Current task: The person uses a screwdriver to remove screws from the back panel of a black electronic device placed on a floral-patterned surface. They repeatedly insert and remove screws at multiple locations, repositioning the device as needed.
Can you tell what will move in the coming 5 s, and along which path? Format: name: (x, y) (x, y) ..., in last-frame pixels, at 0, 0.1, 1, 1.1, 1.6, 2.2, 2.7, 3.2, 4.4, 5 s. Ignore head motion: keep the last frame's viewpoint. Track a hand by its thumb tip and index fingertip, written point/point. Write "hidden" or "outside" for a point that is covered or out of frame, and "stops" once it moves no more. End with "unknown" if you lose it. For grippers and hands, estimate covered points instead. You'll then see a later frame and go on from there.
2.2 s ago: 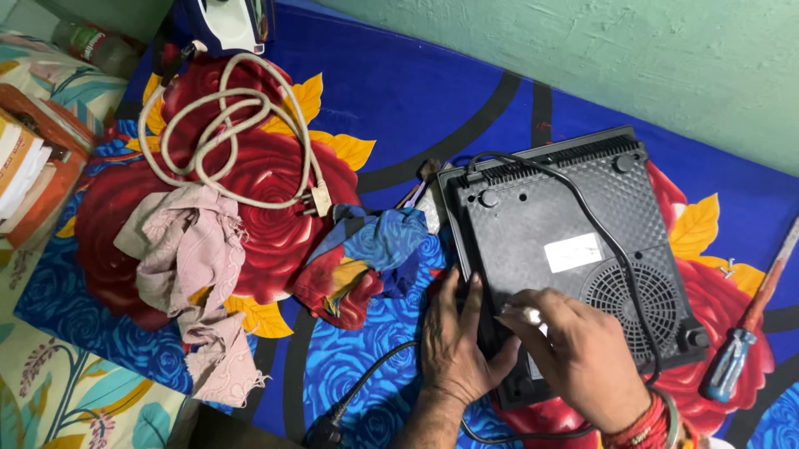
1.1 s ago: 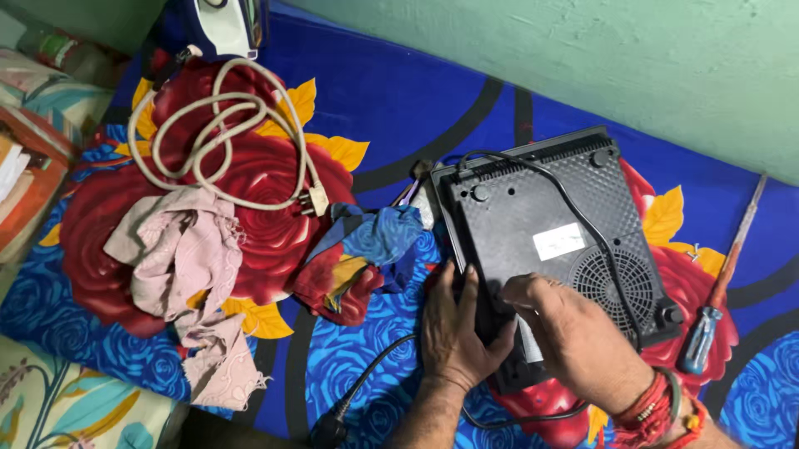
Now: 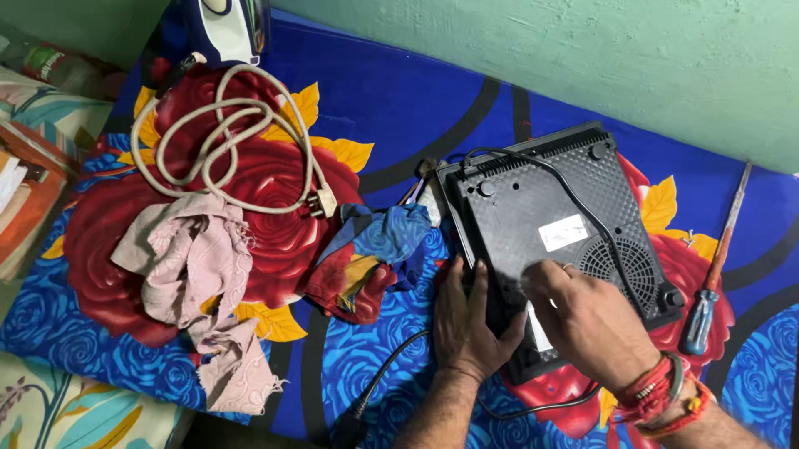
right hand: (532, 296)/(531, 280) (522, 298)/(535, 263) (521, 296)/(526, 285) (532, 297)/(518, 290) (525, 287)/(523, 264) (529, 295)/(518, 277) (524, 291)/(522, 269) (521, 295)/(527, 262) (519, 290)/(509, 265) (509, 293)/(516, 260)

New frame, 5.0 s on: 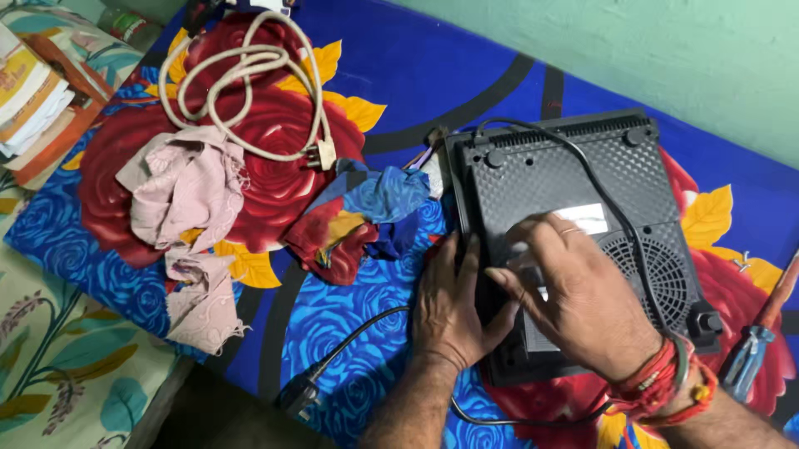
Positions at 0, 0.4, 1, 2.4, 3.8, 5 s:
black induction cooktop: (578, 246) (578, 246) (578, 246) (578, 246) (578, 246) (594, 262)
small clear-handled screwdriver: (516, 263) (510, 260) (518, 265) (516, 268) (608, 263) (584, 346)
left hand: (515, 301)/(470, 234) (515, 301)/(469, 233) (510, 302)/(471, 235) (509, 304)/(470, 233) (513, 307)/(471, 236) (543, 231)/(523, 220)
right hand: (504, 278)/(516, 240) (510, 275)/(502, 254) (508, 282)/(501, 254) (511, 269)/(518, 241) (623, 257)/(642, 231) (584, 364)/(578, 344)

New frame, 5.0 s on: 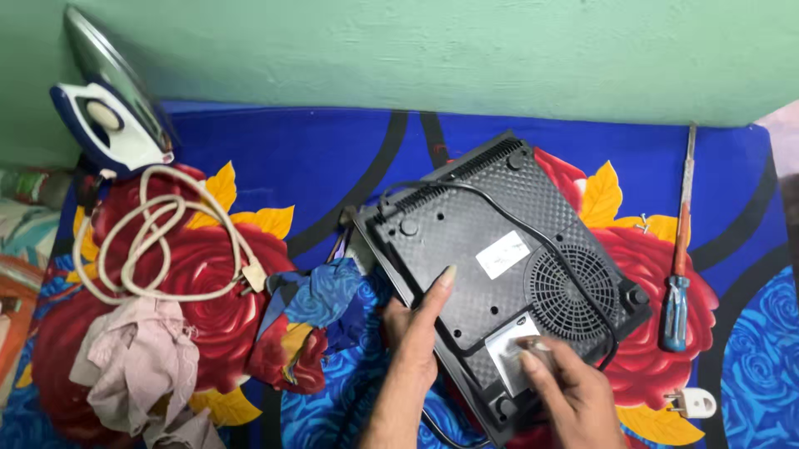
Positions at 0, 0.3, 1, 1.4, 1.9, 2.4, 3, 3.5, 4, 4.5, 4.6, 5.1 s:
black induction cooktop: (502, 281) (443, 285) (394, 234) (347, 201) (177, 209) (154, 177) (164, 173) (318, 199) (388, 188) (413, 185) (423, 198) (517, 156)
small clear-handled screwdriver: (527, 345) (577, 369) (477, 363) (463, 352) (394, 375) (348, 369) (362, 359) (446, 349) (469, 332) (487, 330) (486, 339) (505, 302)
left hand: (448, 278)/(437, 264) (396, 304)/(373, 290) (340, 285)/(321, 261) (317, 287)/(292, 269) (204, 343)/(155, 339) (195, 334)/(146, 342) (221, 336)/(157, 349) (355, 301)/(295, 297) (419, 279)/(359, 283) (430, 244)/(347, 248) (437, 236)/(342, 241) (515, 190)/(407, 183)
right hand: (531, 363)/(523, 345) (598, 358)/(582, 339) (481, 365)/(493, 345) (483, 355)/(494, 332) (439, 368)/(435, 363) (383, 391)/(398, 376) (372, 361)/(404, 336) (460, 359)/(445, 337) (479, 347)/(456, 341) (526, 359)/(490, 307) (529, 362)/(492, 309) (509, 300)/(491, 303)

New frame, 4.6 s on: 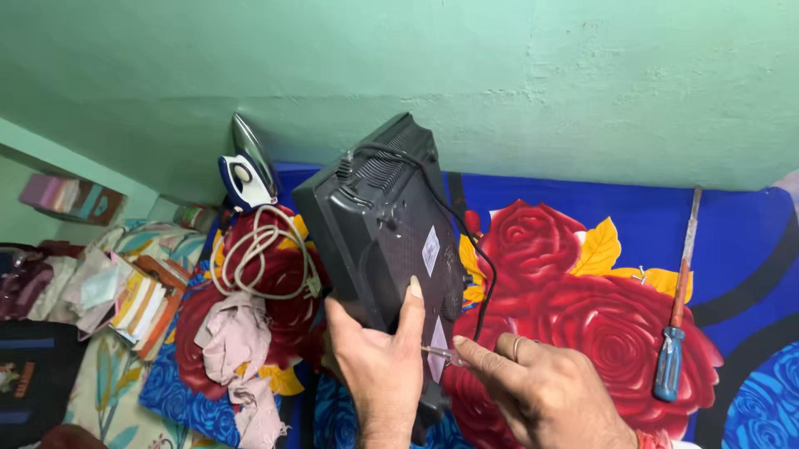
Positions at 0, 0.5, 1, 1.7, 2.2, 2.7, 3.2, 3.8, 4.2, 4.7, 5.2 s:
black induction cooktop: (387, 262) (423, 247) (406, 246) (393, 249) (378, 252) (368, 258) (376, 249) (370, 254) (376, 249) (383, 250) (397, 246)
small clear-handled screwdriver: (459, 359) (482, 334) (465, 321) (448, 317) (445, 321) (430, 322) (436, 315) (424, 326) (436, 320) (441, 319) (457, 317)
left hand: (415, 282)/(361, 279) (454, 258)/(399, 246) (428, 243)/(390, 233) (416, 253)/(376, 245) (394, 266)/(362, 252) (387, 272)/(349, 264) (391, 259)/(343, 252) (384, 268)/(338, 261) (392, 258)/(342, 250) (404, 257)/(324, 255) (417, 257)/(372, 239)
right hand: (495, 383)/(463, 337) (481, 332)/(475, 334) (471, 334)/(459, 320) (458, 334)/(446, 320) (439, 322)/(440, 333) (462, 337)/(421, 315) (439, 324)/(430, 309) (437, 339)/(428, 327) (434, 315)/(448, 328) (477, 337)/(460, 300) (454, 319)/(474, 348)

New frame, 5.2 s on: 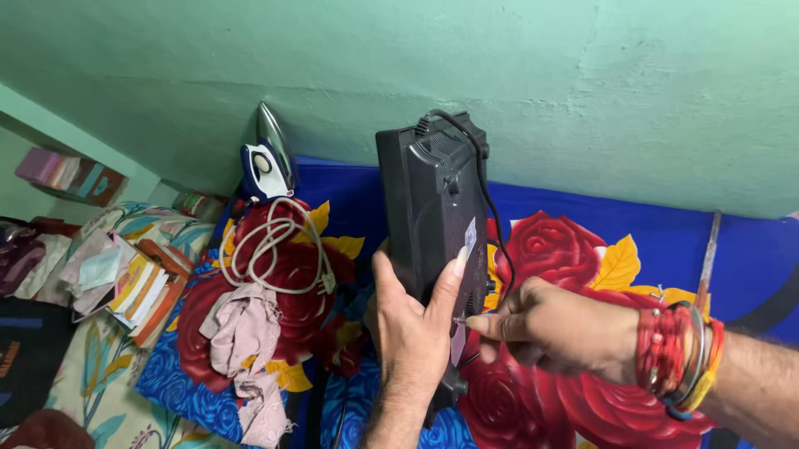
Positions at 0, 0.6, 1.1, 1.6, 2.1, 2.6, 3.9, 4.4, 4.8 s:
black induction cooktop: (437, 247) (429, 248) (413, 261) (466, 311) (477, 301) (472, 289) (480, 298) (477, 304) (478, 306)
small clear-handled screwdriver: (481, 323) (478, 310) (538, 342) (551, 400) (497, 383) (491, 386) (456, 342) (448, 338) (453, 332)
left hand: (460, 259)/(409, 239) (452, 238)/(404, 225) (390, 265)/(378, 252) (409, 317)/(409, 302) (429, 307)/(428, 296) (437, 307)/(435, 295) (436, 303)/(437, 296) (434, 299)/(437, 291) (427, 297)/(420, 293)
right hand: (479, 325)/(495, 355) (495, 321)/(490, 285) (551, 363)/(549, 329) (549, 420)/(552, 394) (496, 396)/(501, 374) (481, 392)/(491, 375) (446, 349)/(451, 333) (447, 347)/(442, 334) (445, 338)/(444, 331)

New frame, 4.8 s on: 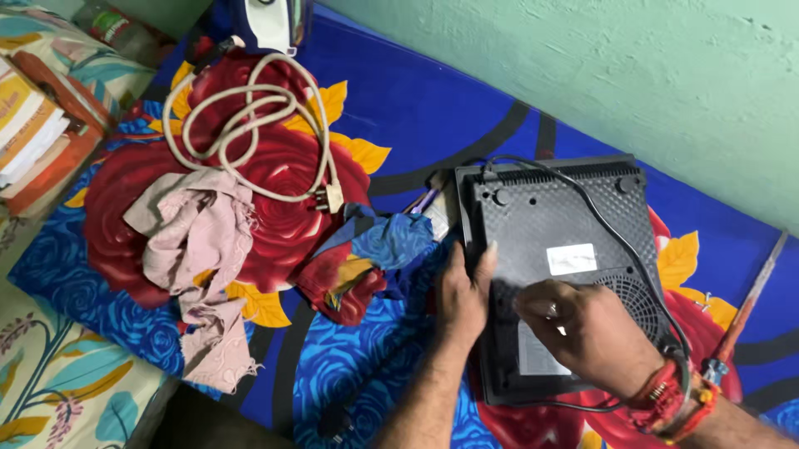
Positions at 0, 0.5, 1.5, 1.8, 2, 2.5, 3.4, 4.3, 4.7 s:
small clear-handled screwdriver: (542, 308) (535, 308) (530, 282) (518, 280) (509, 281) (521, 286) (522, 283) (503, 303) (520, 304)
left hand: (493, 249)/(471, 239) (519, 325)/(515, 295) (502, 302)/(517, 256) (491, 298)/(522, 268) (503, 313)/(521, 285) (515, 302)/(495, 286) (521, 294)/(521, 279) (512, 305)/(507, 299) (515, 301)/(516, 293)
right hand: (527, 313)/(525, 302) (528, 316)/(523, 306) (528, 300)/(546, 287) (549, 307)/(520, 287) (554, 306)/(505, 274) (521, 310)/(536, 287) (535, 306)/(531, 271) (547, 332)/(519, 289) (521, 319)/(543, 300)

